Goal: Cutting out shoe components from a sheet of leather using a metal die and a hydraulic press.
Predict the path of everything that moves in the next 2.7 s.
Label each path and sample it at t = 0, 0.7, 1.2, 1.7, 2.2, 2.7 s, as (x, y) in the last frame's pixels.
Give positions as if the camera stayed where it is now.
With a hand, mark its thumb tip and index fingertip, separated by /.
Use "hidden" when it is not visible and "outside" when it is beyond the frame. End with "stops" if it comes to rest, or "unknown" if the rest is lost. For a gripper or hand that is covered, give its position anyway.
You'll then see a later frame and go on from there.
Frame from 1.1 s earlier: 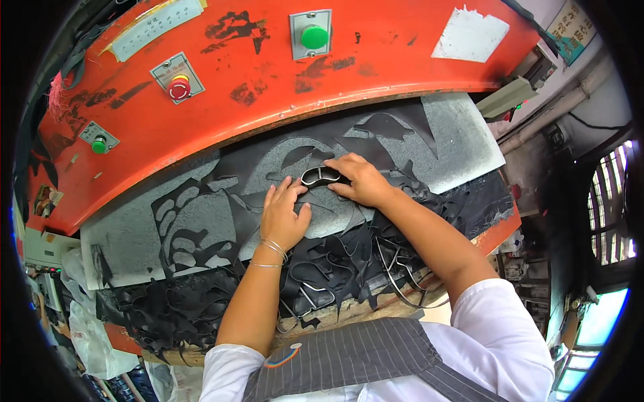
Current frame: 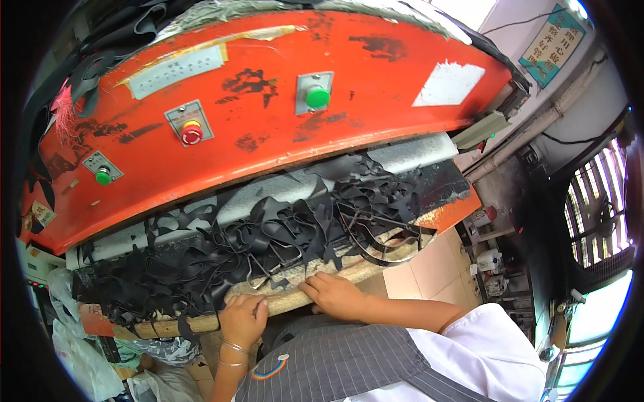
curved metal cutting die: hidden (278, 152) (333, 127) (316, 152) (309, 158) (308, 158)
left hand: (266, 303)/(263, 301) (261, 165)/(253, 161) (274, 164)/(264, 164) (286, 166)/(290, 150) (287, 167)/(291, 151) (285, 167)/(285, 152)
right hand: (313, 307)/(306, 288) (283, 170)/(284, 148) (327, 132)/(334, 123) (315, 175)/(314, 143) (306, 179)/(313, 151) (305, 179)/(312, 152)

